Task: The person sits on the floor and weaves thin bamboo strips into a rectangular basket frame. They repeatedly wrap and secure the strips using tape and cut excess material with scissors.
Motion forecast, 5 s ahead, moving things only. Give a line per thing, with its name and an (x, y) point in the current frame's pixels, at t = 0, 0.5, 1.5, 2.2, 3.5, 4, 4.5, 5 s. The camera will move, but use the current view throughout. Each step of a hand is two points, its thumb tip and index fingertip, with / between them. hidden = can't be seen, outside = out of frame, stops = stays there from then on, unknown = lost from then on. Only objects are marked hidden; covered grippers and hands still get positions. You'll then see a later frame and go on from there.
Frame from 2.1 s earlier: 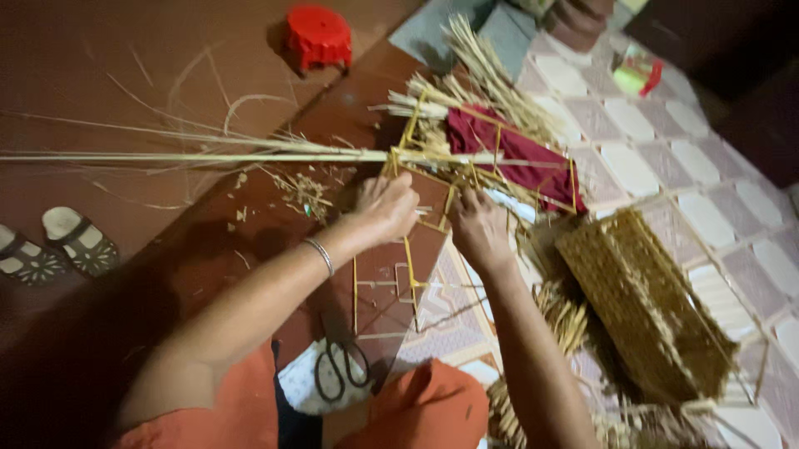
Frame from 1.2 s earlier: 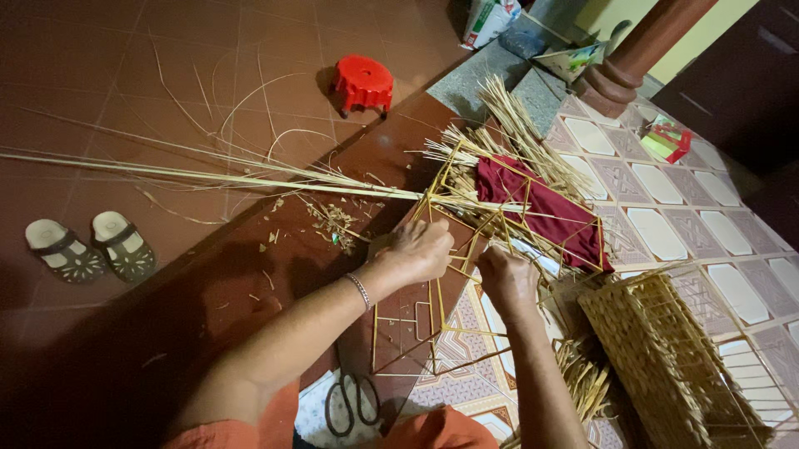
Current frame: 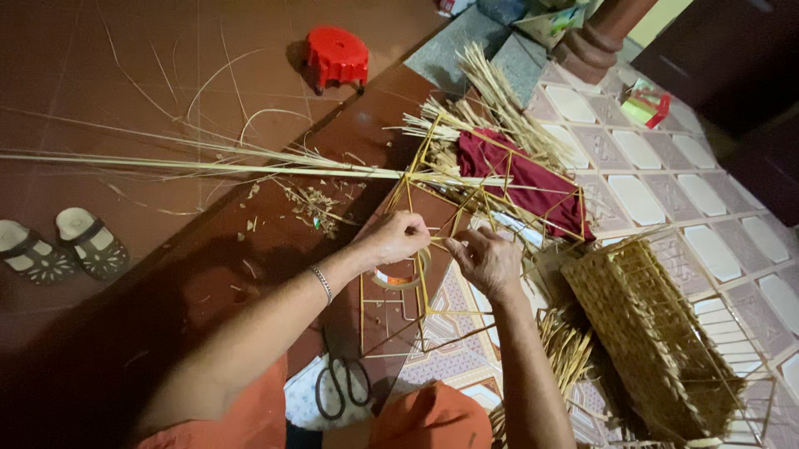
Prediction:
black scissors: (340, 378) (340, 378) (340, 378) (341, 371) (447, 301) (448, 301) (441, 293) (439, 304)
left hand: (427, 237)/(423, 241) (431, 232)/(421, 237) (411, 241)/(403, 244) (411, 240)/(407, 239) stops
right hand: (447, 242)/(459, 239) (448, 237)/(463, 238) (394, 352)/(395, 347) (339, 385)/(351, 365) (433, 320)/(451, 281) (437, 309)/(452, 268) (424, 301)/(447, 259) (430, 317)/(448, 273)

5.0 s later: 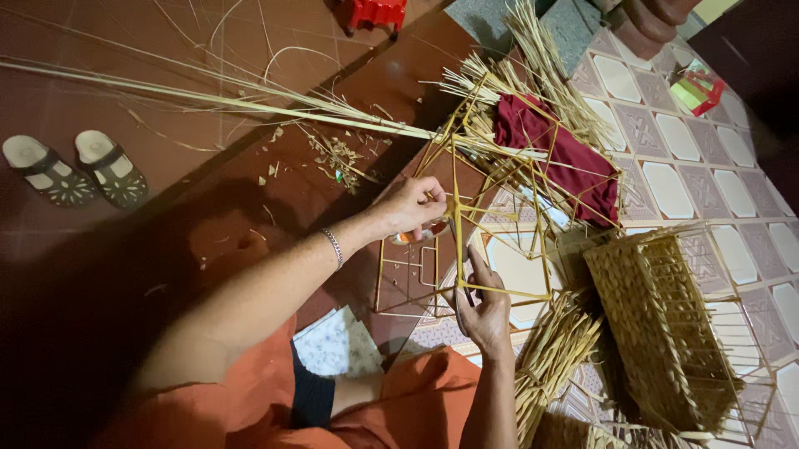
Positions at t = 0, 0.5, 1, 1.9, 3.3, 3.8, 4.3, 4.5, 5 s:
yellow wire basket frame: (462, 232) (461, 232) (460, 235) (460, 235) (451, 244) (452, 230) stops
roll of yellow tape: (418, 231) (421, 230) (392, 241) (426, 251) (408, 243) (406, 255) (404, 266) (404, 270) (375, 258)
black scissors: (463, 277) (464, 257) (468, 272) (345, 331) stops
left hand: (443, 209)/(438, 207) (441, 211)/(440, 205) (428, 225)/(423, 221) (454, 215)/(453, 216) (432, 243)/(427, 241) (455, 271)/(448, 267) (448, 268)/(441, 266) (442, 262)/(435, 258) (413, 247)/(407, 242)
right hand: (449, 287)/(474, 245) (445, 273)/(471, 231) (453, 280)/(471, 252) (338, 347)/(350, 322) (463, 262)/(470, 260) (472, 256)/(476, 255) (492, 268)/(502, 273) (506, 275)/(513, 282) (513, 270)/(525, 260)

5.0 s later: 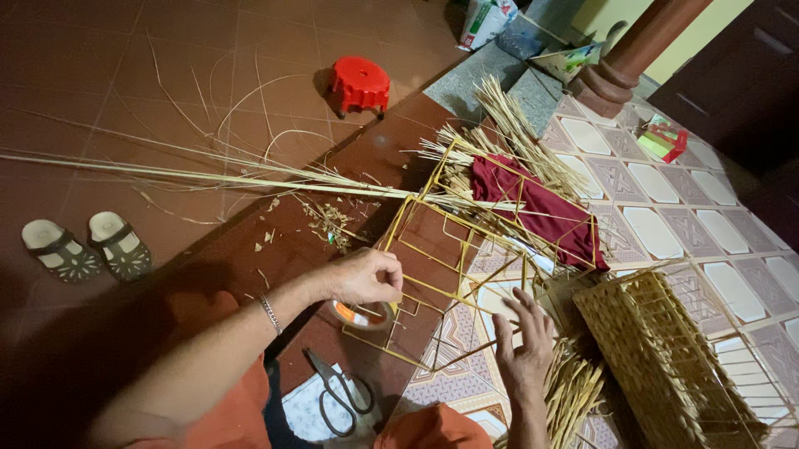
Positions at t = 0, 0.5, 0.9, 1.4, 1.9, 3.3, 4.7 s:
yellow wire basket frame: (443, 284) (447, 284) (446, 282) (428, 264) (442, 274) stops
roll of yellow tape: (362, 312) (386, 364) (390, 381) hidden hidden hidden (389, 341)
left hand: (397, 299)/(392, 294) (419, 356)/(413, 350) (423, 373)/(417, 365) (417, 360)/(413, 358) (405, 330)/(403, 330) (408, 321)/(405, 321) (406, 332)/(404, 331)
right hand: (497, 316)/(508, 306) (489, 321)/(506, 316) (464, 320)/(461, 303) (468, 299)/(460, 289) (489, 295)/(478, 283) (484, 307)/(502, 290) (465, 256)/(472, 243)

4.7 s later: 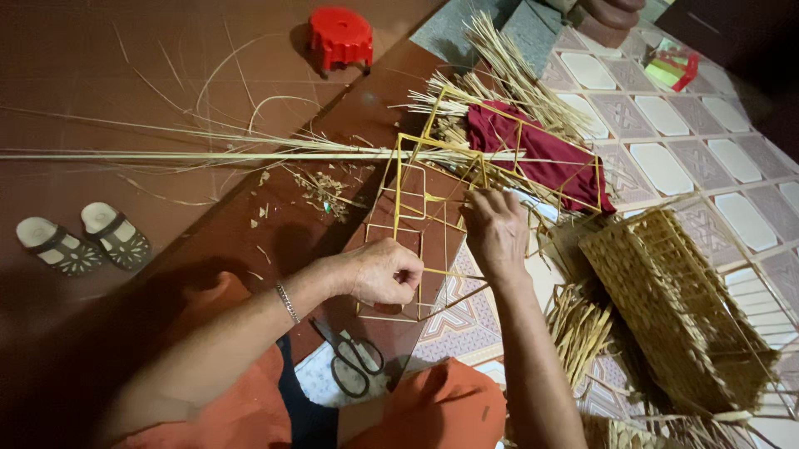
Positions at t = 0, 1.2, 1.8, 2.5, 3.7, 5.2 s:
yellow wire basket frame: (439, 227) (437, 239) (451, 243) (457, 241) (458, 219) (436, 225)
roll of yellow tape: (390, 303) (382, 273) (353, 239) (373, 307) (381, 268) (373, 286)
left hand: (406, 293)/(404, 292) (392, 274)/(389, 272) (368, 239)/(360, 241) (402, 290)/(399, 288) (395, 263)/(392, 264) (390, 273)/(387, 271)
right hand: (462, 210)/(468, 195) (451, 203)/(452, 208) (477, 203)/(474, 211) (543, 237)/(545, 226) (434, 242)/(447, 220) (487, 280)/(475, 284)

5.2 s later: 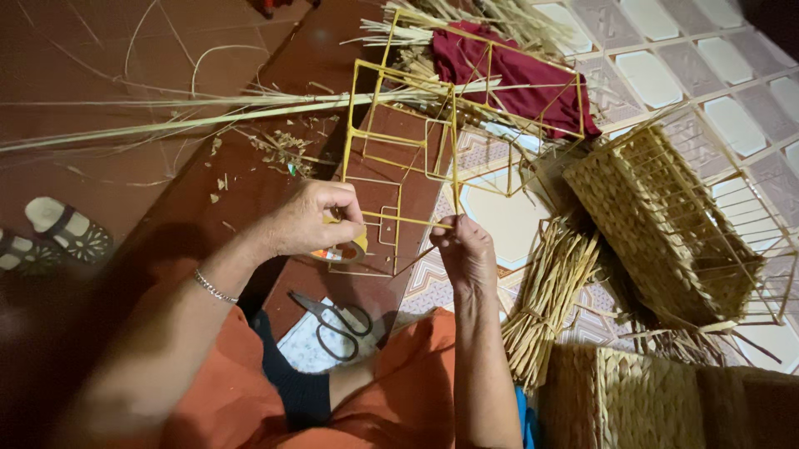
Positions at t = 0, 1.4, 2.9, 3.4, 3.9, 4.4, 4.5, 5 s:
yellow wire basket frame: (402, 168) (388, 164) (387, 163) (389, 163) (388, 160) (392, 161) (398, 160) (398, 164)
roll of yellow tape: (340, 246) (351, 221) (353, 213) (361, 213) (369, 219) (363, 216) (361, 217) (296, 261)
left hand: (356, 229)/(352, 227) (361, 217)/(351, 215) (372, 210)/(363, 208) (380, 217)/(369, 214) (384, 212)/(373, 213) (374, 205)/(368, 205) (374, 208)/(368, 206) (322, 244)/(317, 242)
right hand: (464, 221)/(453, 226) (272, 334)/(269, 317) (313, 320)/(309, 317) (472, 178)/(483, 156) (477, 174)/(475, 194) (479, 205)/(447, 208) (453, 227)/(441, 216) (404, 266)/(408, 255)

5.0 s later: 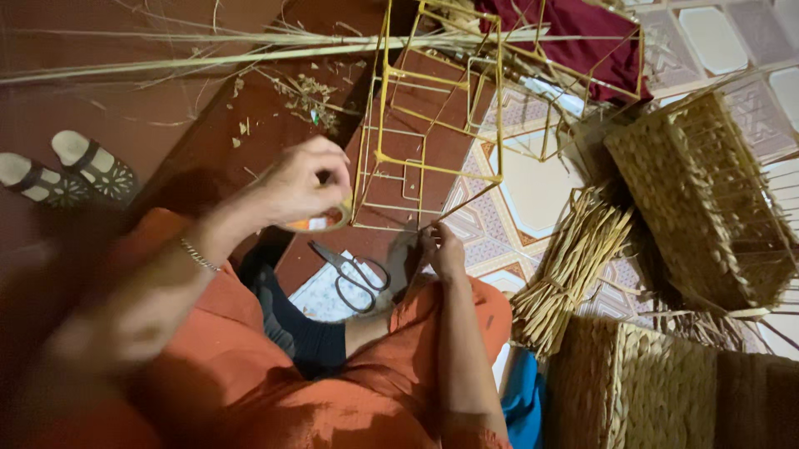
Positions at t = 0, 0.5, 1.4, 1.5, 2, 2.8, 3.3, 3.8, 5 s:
yellow wire basket frame: (427, 118) (429, 119) (418, 152) (420, 144) (424, 144) (425, 139) stops
roll of yellow tape: (317, 215) (361, 205) (343, 150) (346, 160) (411, 235) (406, 267) (426, 239) (424, 240) (355, 203)
left hand: (345, 199)/(339, 196) (378, 209)/(375, 206) (355, 108)/(354, 106) (363, 123)/(362, 123) (414, 232)/(414, 228) (397, 293)/(405, 264) (425, 245)/(433, 238) (422, 244)/(421, 239) (368, 202)/(359, 184)
right hand: (424, 228)/(429, 217) (418, 231)/(422, 231) (471, 212)/(455, 227) (472, 200)/(455, 214) (446, 248)/(445, 236) (448, 260)/(446, 260) (463, 234)/(465, 236) (463, 231)/(470, 232) (464, 226)/(468, 221)

